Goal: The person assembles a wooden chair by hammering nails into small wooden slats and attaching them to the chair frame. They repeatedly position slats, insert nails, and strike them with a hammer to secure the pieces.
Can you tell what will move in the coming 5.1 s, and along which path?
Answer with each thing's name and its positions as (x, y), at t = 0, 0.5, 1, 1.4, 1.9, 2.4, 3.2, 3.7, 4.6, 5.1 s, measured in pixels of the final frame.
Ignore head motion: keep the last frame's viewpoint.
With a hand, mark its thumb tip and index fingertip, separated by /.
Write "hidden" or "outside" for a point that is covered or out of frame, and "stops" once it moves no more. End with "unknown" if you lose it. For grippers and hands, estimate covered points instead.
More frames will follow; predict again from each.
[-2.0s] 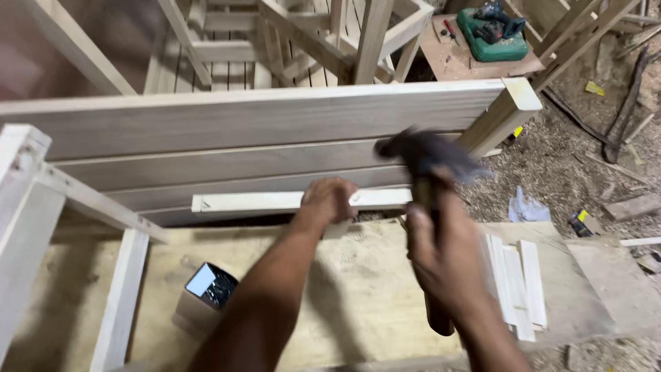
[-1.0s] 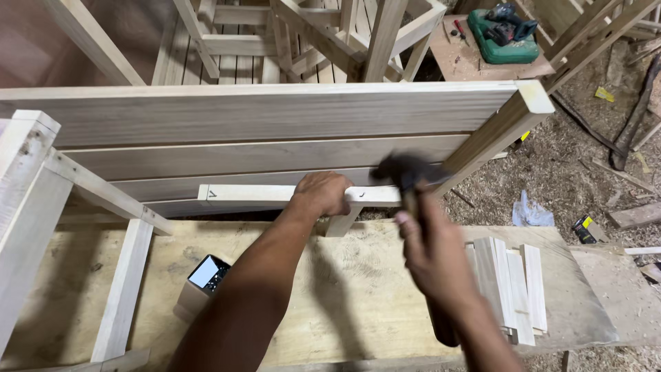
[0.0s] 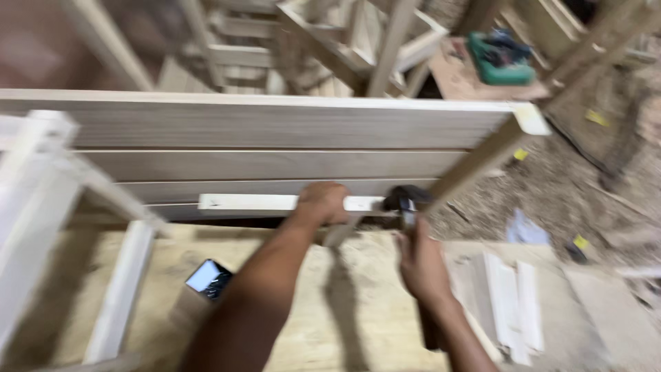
claw hammer: (413, 238) (401, 237) (393, 238) (407, 237) (409, 219) (415, 238) (431, 256) (396, 293) (390, 300) (390, 300)
long wooden rail with nails and attached slat: (299, 203) (306, 205) (306, 207) (313, 210) (349, 230) (351, 237) (369, 260) (335, 259) (351, 269) (351, 269)
left hand: (340, 213)/(343, 205) (342, 216)/(345, 208) (345, 223)/(351, 203) (352, 226)/(352, 217) (382, 241)/(379, 233) (377, 248)/(373, 243) (395, 271)/(394, 269) (347, 261)/(349, 250) (415, 271)/(415, 259) (464, 297)/(463, 286)
right hand: (395, 227)/(409, 209) (387, 226)/(403, 203) (384, 237)/(398, 225) (397, 240)/(407, 225) (397, 219)/(396, 189) (403, 253)/(416, 246) (414, 268)/(423, 258) (375, 301)/(387, 290) (413, 297)/(416, 296) (474, 318)/(486, 318)

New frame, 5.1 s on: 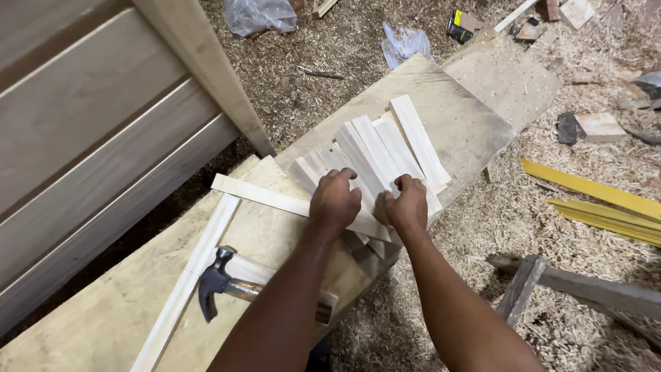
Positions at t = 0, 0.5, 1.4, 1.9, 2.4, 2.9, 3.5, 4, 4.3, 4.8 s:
claw hammer: (243, 290) (243, 290) (243, 290) (243, 290) (274, 263) (221, 273) (215, 252) (191, 190) (162, 206) (177, 218)
long wooden rail with nails and attached slat: (188, 281) (188, 281) (188, 281) (188, 281) (188, 281) (193, 282) (187, 276) (108, 217) (41, 251) (57, 269)
short wooden slat: (364, 163) (365, 163) (141, 325) outside outside outside outside (16, 364) (48, 344) (35, 353)
left hand: (358, 191)/(354, 176) (351, 192)/(346, 181) (152, 251)/(109, 263) (136, 300)/(124, 291) (167, 290)/(167, 289) (168, 282)/(170, 285) (155, 283)/(158, 286) (95, 277)/(103, 260) (101, 272)/(116, 261) (94, 275)/(98, 254)
right hand: (386, 193)/(397, 184) (388, 199)/(395, 192) (248, 314)/(247, 294) (244, 301)/(240, 288) (295, 249)/(299, 234) (245, 256)/(220, 246) (251, 251)/(233, 244) (216, 181)/(192, 169) (202, 188)/(167, 178) (219, 193)/(160, 183)

